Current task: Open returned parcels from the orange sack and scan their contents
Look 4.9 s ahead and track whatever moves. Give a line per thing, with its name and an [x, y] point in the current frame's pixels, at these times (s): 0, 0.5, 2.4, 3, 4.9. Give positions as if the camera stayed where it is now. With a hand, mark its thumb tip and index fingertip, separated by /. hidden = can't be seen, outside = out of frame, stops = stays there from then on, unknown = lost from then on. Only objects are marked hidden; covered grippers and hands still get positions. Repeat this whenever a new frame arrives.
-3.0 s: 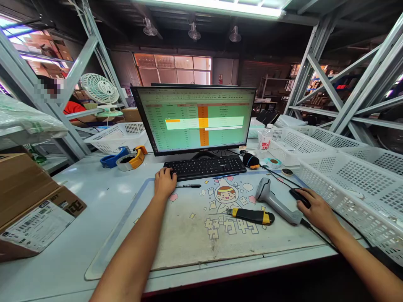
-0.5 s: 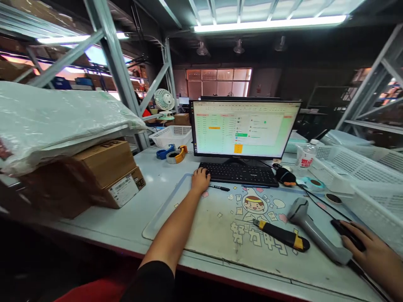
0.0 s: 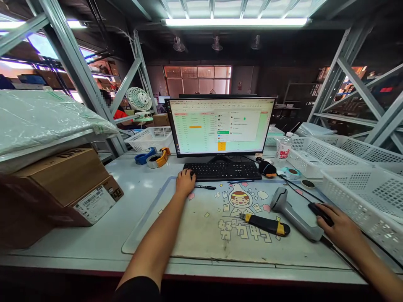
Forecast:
left hand: [193, 175]/[192, 171] [197, 176]/[195, 171] [202, 181]/[197, 172] [202, 180]/[196, 172] [205, 181]/[200, 173]

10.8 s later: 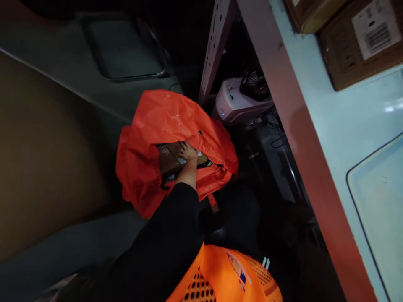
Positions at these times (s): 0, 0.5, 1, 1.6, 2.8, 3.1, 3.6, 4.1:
taped brown parcel with pink label: [178, 157] [183, 161] [301, 291] outside outside outside outside outside
left hand: [197, 150]/[191, 144] [189, 151]/[181, 141] outside/[301, 222] outside outside outside outside unknown

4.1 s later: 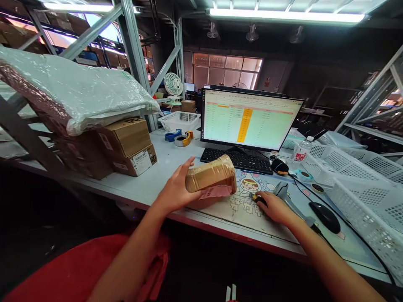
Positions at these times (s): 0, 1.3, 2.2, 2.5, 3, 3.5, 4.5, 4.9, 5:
black and yellow utility knife: [264, 202] [269, 230] [272, 220] [270, 231] [270, 229] [261, 219] [253, 202] [233, 198] [234, 197]
taped brown parcel with pink label: [212, 178] [212, 204] [215, 205] [216, 211] [217, 192] [209, 194] [213, 197] [207, 201] [207, 201]
left hand: [204, 192]/[197, 160] [200, 218]/[187, 187] [201, 220]/[190, 191] [203, 223]/[194, 199] [202, 210]/[193, 180] [198, 206]/[214, 184] [204, 218]/[191, 186] [199, 218]/[192, 187] [198, 218]/[193, 187]
right hand: [259, 201]/[255, 194] [251, 216]/[243, 198] [252, 205]/[244, 187] [255, 224]/[245, 204] [255, 211]/[250, 197] [243, 201]/[235, 187] [239, 198]/[232, 189] [222, 197]/[222, 195] [223, 199]/[225, 197]

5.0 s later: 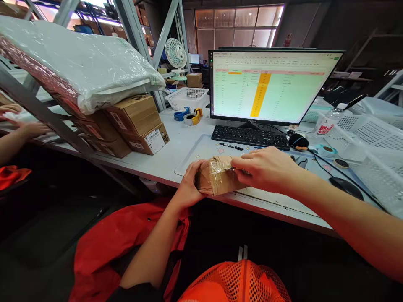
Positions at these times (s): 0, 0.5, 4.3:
taped brown parcel with pink label: [220, 174] [217, 172] [235, 170]
left hand: [212, 189]/[206, 161] [212, 187]/[203, 160] [238, 167]/[234, 155]
right hand: [237, 171]/[238, 170] [233, 169]/[234, 167] [230, 141]/[236, 144]

